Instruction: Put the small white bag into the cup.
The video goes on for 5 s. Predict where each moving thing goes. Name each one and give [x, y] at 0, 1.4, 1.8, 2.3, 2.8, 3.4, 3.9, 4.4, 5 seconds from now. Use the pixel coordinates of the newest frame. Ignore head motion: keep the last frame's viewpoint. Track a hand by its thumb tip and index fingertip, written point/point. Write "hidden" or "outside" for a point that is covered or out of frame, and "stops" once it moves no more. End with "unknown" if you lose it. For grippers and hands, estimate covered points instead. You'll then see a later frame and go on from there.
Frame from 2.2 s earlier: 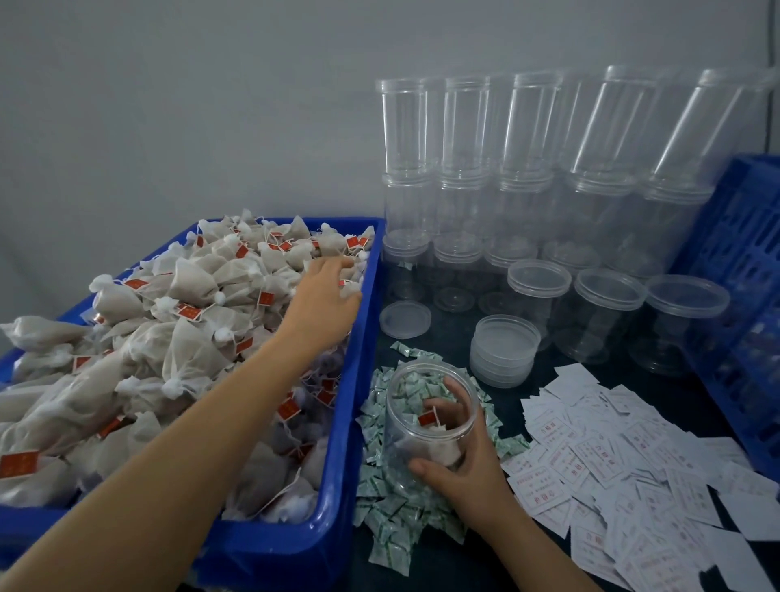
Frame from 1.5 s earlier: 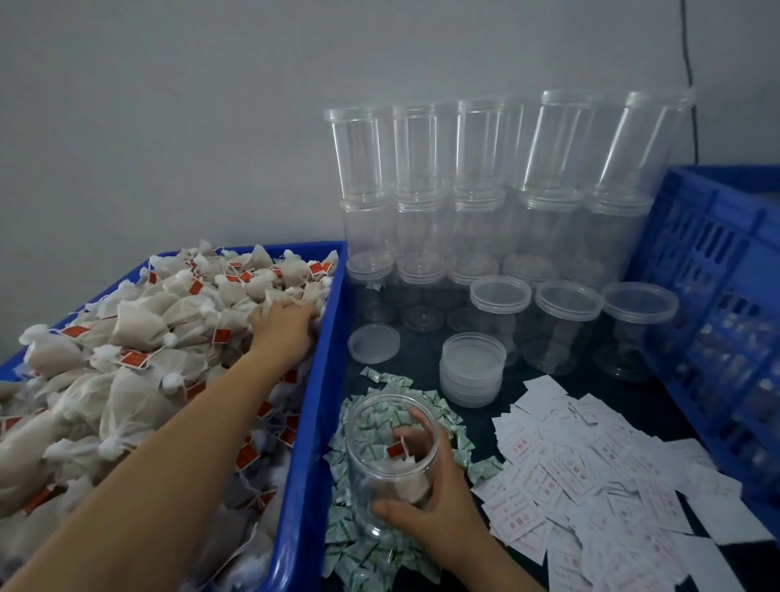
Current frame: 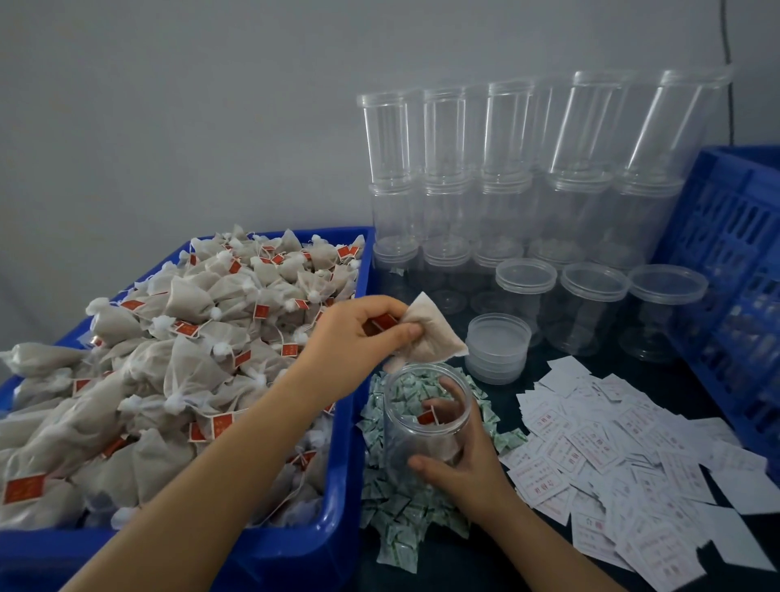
white tea bag with red tag: [425, 334] [427, 410] [427, 424] [424, 418] [424, 418] [424, 417] [424, 416] [424, 416] hidden
white tea bag with red tag: hidden hidden hidden hidden hidden hidden [320, 342] [356, 304] [431, 410]
left hand: [424, 328]/[430, 324] [426, 373]/[427, 386] [443, 398]/[423, 397] [356, 295]/[355, 306] [330, 366]/[326, 354] [322, 352]/[323, 326] [321, 330]/[319, 320] [358, 288]/[360, 290] [435, 396]/[439, 390]

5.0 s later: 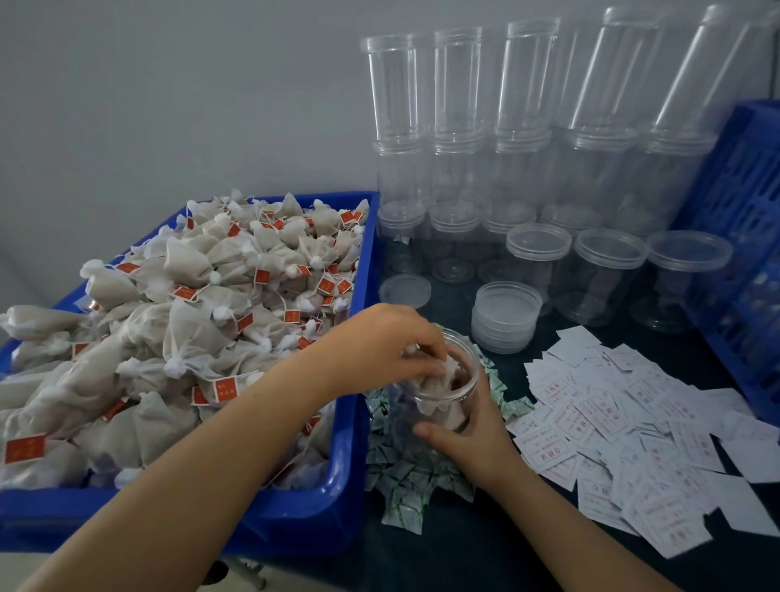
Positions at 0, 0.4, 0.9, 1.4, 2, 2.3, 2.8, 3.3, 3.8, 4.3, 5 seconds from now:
white tea bag with red tag: [439, 376] [434, 384] [430, 393] [432, 393] [434, 393] [432, 393] [433, 392] [431, 392] hidden hidden hidden
white tea bag with red tag: hidden hidden hidden hidden hidden hidden hidden [273, 309] [431, 342] [444, 378] [443, 373]
left hand: [443, 362]/[447, 356] [441, 361]/[444, 359] [432, 304]/[436, 322] [413, 318]/[393, 340] [353, 322]/[359, 321] [306, 390]/[309, 366] [268, 360]/[278, 344] [285, 276]/[290, 282] [436, 319]/[428, 302] [397, 411]/[438, 389] [451, 363]/[456, 330]
right hand: [411, 424]/[440, 349] [411, 421]/[442, 348] [410, 423]/[440, 349] [412, 424]/[440, 349] [411, 428]/[438, 349] [413, 431]/[437, 349] [411, 434]/[437, 348] [412, 432]/[438, 350] [411, 425]/[438, 349] [412, 428]/[436, 350] [410, 419]/[444, 331]

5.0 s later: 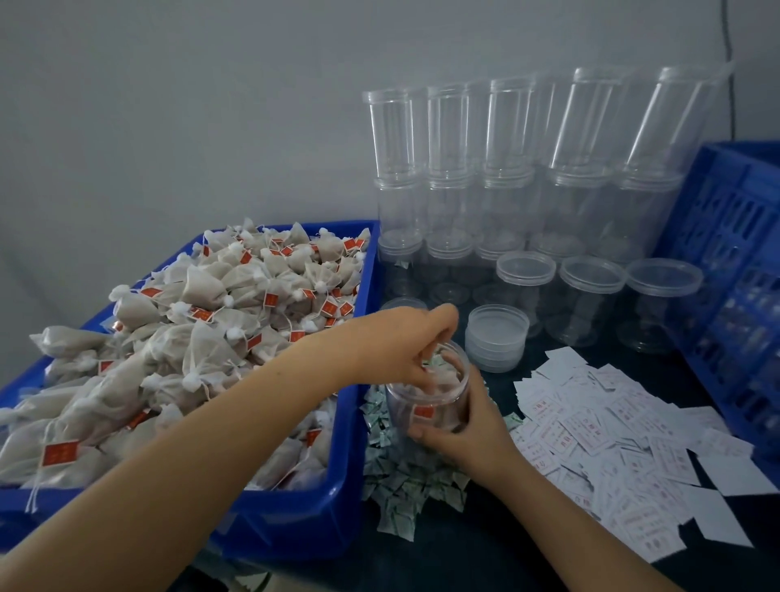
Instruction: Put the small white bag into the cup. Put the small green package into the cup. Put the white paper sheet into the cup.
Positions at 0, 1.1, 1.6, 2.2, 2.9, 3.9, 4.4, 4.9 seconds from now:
clear plastic jar: [427, 398] [539, 444] [537, 445] [538, 445] [539, 443] [670, 487] [719, 509] [705, 504]
white tea bag with red tag: [433, 388] [541, 443] [539, 444] [540, 444] [541, 451] [676, 501] [724, 519] [707, 515]
small green packet: hidden hidden hidden [487, 362] [542, 430] [664, 474] [715, 491] [701, 484]
white paper slip with red print: hidden hidden hidden hidden hidden hidden [618, 393] [636, 359]
left hand: [440, 380]/[444, 349] [431, 439]/[423, 419] [433, 446]/[415, 430] [486, 350]/[485, 347] [548, 414]/[531, 413] [647, 405]/[618, 384] [632, 406]/[621, 390] [634, 351]/[624, 340]
right hand: [403, 431]/[434, 351] [520, 498]/[544, 403] [517, 498]/[541, 403] [519, 503]/[542, 404] [511, 488]/[544, 398] [627, 514]/[677, 418] [672, 543]/[725, 447] [675, 553]/[705, 451]

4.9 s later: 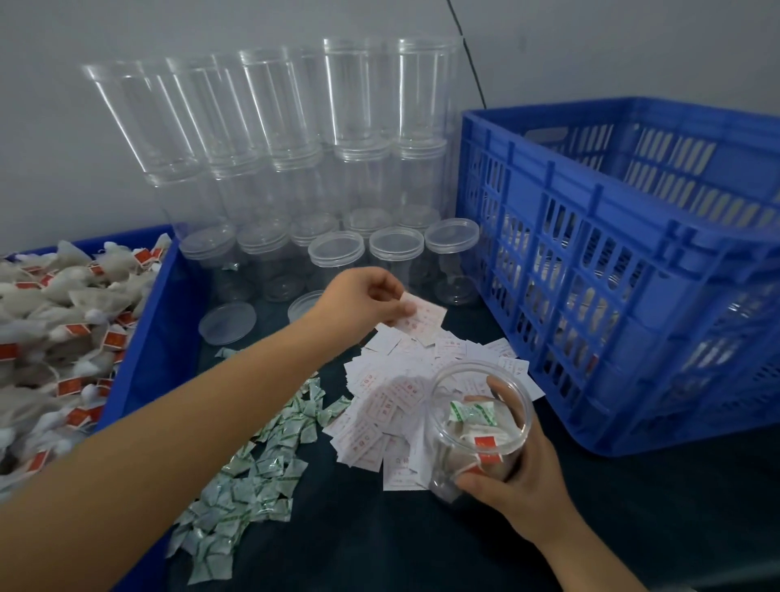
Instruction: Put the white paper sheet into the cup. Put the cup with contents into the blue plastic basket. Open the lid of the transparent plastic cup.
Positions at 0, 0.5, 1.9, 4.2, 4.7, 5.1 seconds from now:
white paper slip with red print: [418, 317] [482, 387] [477, 408] hidden hidden hidden
left hand: [415, 310]/[405, 303] [477, 363]/[471, 376] [471, 488]/[460, 375] [507, 293]/[511, 281] [443, 307]/[444, 290] [294, 334]/[297, 322]
right hand: [455, 484]/[478, 383] [454, 479]/[476, 393] [451, 478]/[508, 363] [648, 280]/[636, 277] [551, 92]/[529, 60] [306, 194]/[333, 188]

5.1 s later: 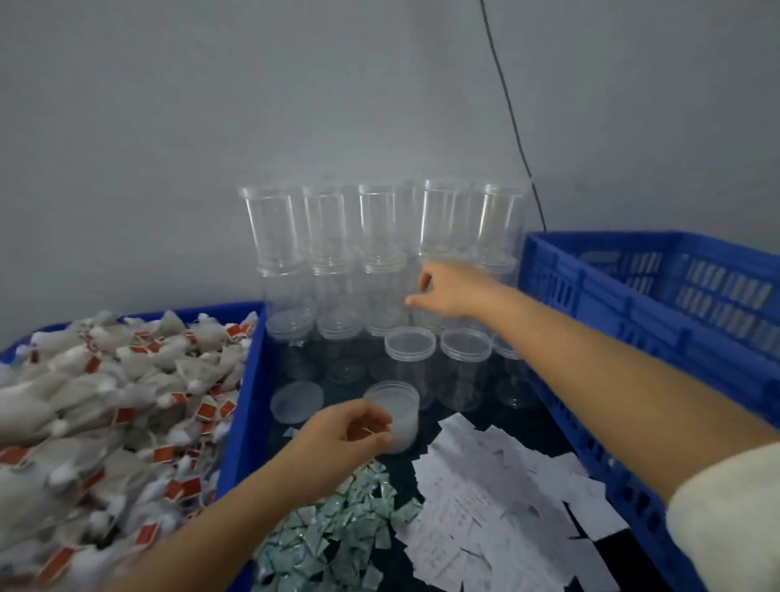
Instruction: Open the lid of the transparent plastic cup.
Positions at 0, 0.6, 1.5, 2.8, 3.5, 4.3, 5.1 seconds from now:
clear plastic jar: [411, 369] [406, 356] [361, 417] [391, 463] [389, 463] [391, 478] [391, 472]
clear plastic screw lid: [409, 342] [404, 331] [394, 415] [422, 459] [422, 462] [423, 479] [426, 474]
left hand: [395, 433]/[397, 422] [384, 444]/[385, 435] [360, 479]/[363, 388] [407, 520]/[399, 402] [400, 523]/[403, 415] [410, 531]/[409, 414] [393, 555]/[405, 442]
right hand: [404, 300]/[424, 295] [381, 343]/[420, 314] [385, 388]/[371, 422] [433, 546]/[405, 423] [425, 416]/[408, 474] [436, 524]/[395, 441] [425, 429]/[407, 484]

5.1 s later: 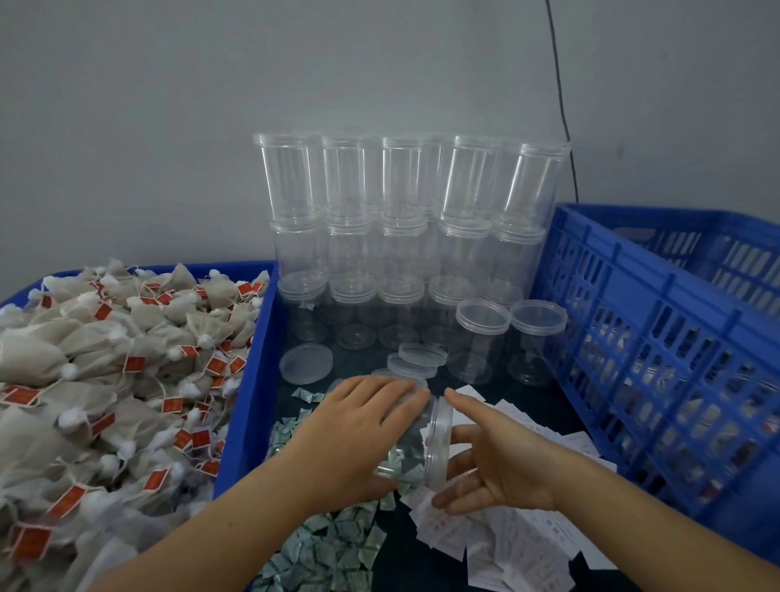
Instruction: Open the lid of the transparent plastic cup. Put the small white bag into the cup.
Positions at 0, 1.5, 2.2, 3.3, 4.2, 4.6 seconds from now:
clear plastic jar: [401, 438] [405, 409] [393, 390] [304, 506] [305, 511] [301, 513]
clear plastic screw lid: [439, 443] [419, 340] [415, 347] [401, 367] stops
white tea bag with red tag: hidden hidden hidden hidden [184, 426] [263, 418]
left hand: [400, 519]/[417, 410] [413, 466]/[401, 373] [412, 441]/[386, 365] [189, 461]/[182, 433] [184, 418]/[176, 416] [264, 414]/[261, 398]
right hand: [440, 398]/[416, 451] [404, 343]/[439, 325] [402, 346]/[430, 330] [272, 565]/[312, 425] [275, 564]/[304, 448] [272, 558]/[301, 448]

